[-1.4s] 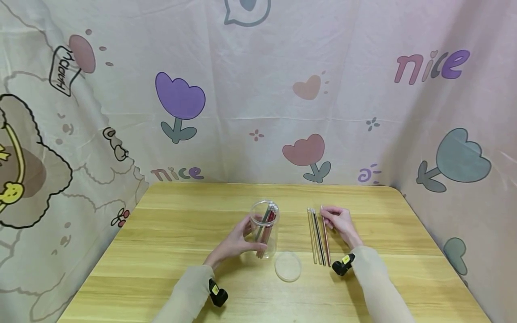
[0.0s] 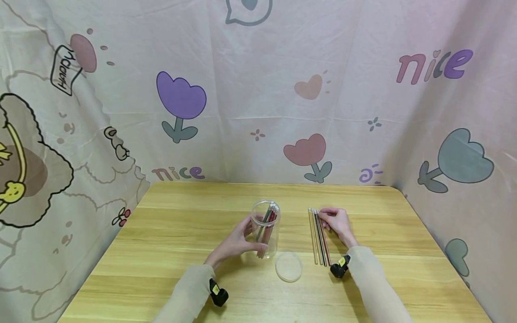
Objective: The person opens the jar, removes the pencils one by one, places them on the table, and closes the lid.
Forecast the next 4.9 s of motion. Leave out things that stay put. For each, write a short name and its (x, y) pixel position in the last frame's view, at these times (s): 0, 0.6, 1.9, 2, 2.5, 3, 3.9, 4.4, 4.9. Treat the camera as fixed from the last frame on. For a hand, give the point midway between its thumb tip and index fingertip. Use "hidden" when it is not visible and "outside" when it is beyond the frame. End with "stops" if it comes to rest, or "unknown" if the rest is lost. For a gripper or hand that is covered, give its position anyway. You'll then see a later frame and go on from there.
right hand: (316, 214) (315, 215) (310, 203) (308, 202) (296, 200) (281, 203) (268, 205) stops

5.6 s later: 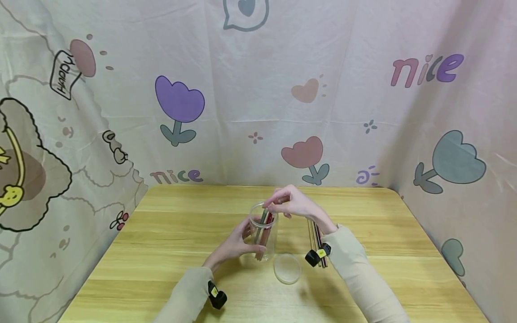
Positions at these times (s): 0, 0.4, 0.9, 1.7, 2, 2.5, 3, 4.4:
light blue pencil: (263, 229) (263, 229) (263, 229) (263, 228) (264, 224) (267, 215) (271, 211) (306, 196)
right hand: (261, 210) (262, 211) (262, 211) (262, 208) (264, 202) (269, 193) (277, 185) (329, 182)

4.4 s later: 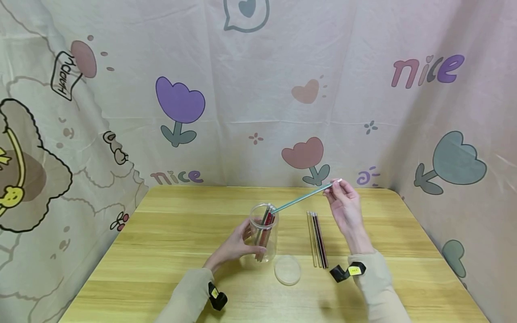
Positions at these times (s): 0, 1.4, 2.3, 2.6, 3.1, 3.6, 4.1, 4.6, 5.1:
light blue pencil: (306, 196) (339, 239) (330, 239) (328, 240) stops
right hand: (330, 183) (337, 210) (321, 215) (319, 214) (317, 216) (316, 216) (317, 217) (317, 217) (320, 214)

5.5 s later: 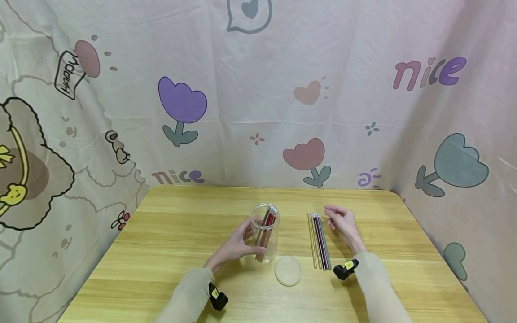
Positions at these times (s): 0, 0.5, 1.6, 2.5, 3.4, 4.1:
right hand: (322, 211) (320, 204) (306, 194) (291, 199) (275, 210) (272, 213)

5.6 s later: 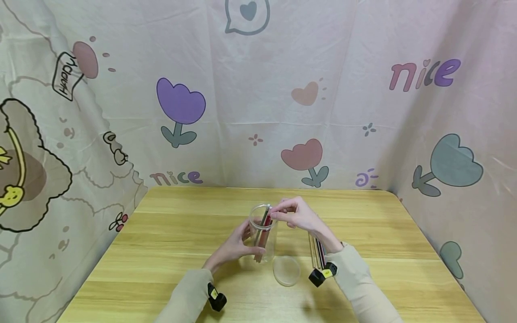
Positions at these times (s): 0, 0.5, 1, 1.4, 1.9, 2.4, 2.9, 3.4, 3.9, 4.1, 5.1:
pink pencil: (267, 233) (269, 236) (270, 234) (270, 230) (269, 226) (270, 221) (282, 207) (298, 202) (313, 198) (319, 207) (333, 234)
right hand: (266, 217) (266, 217) (268, 214) (271, 209) (274, 203) (280, 202) (299, 192) (320, 185) (338, 183) (340, 186) (330, 206)

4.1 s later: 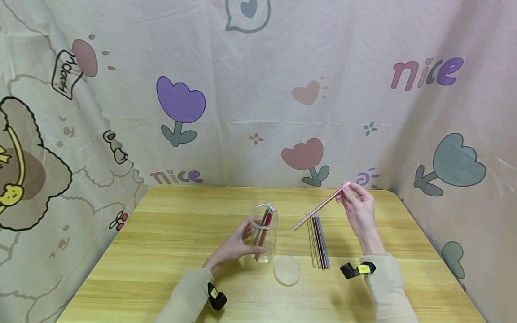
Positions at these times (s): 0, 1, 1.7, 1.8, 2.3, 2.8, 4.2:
pink pencil: (320, 206) (334, 233) (329, 237) (329, 237) (328, 237) stops
right hand: (340, 186) (330, 205) (321, 211) (321, 211) (319, 212) stops

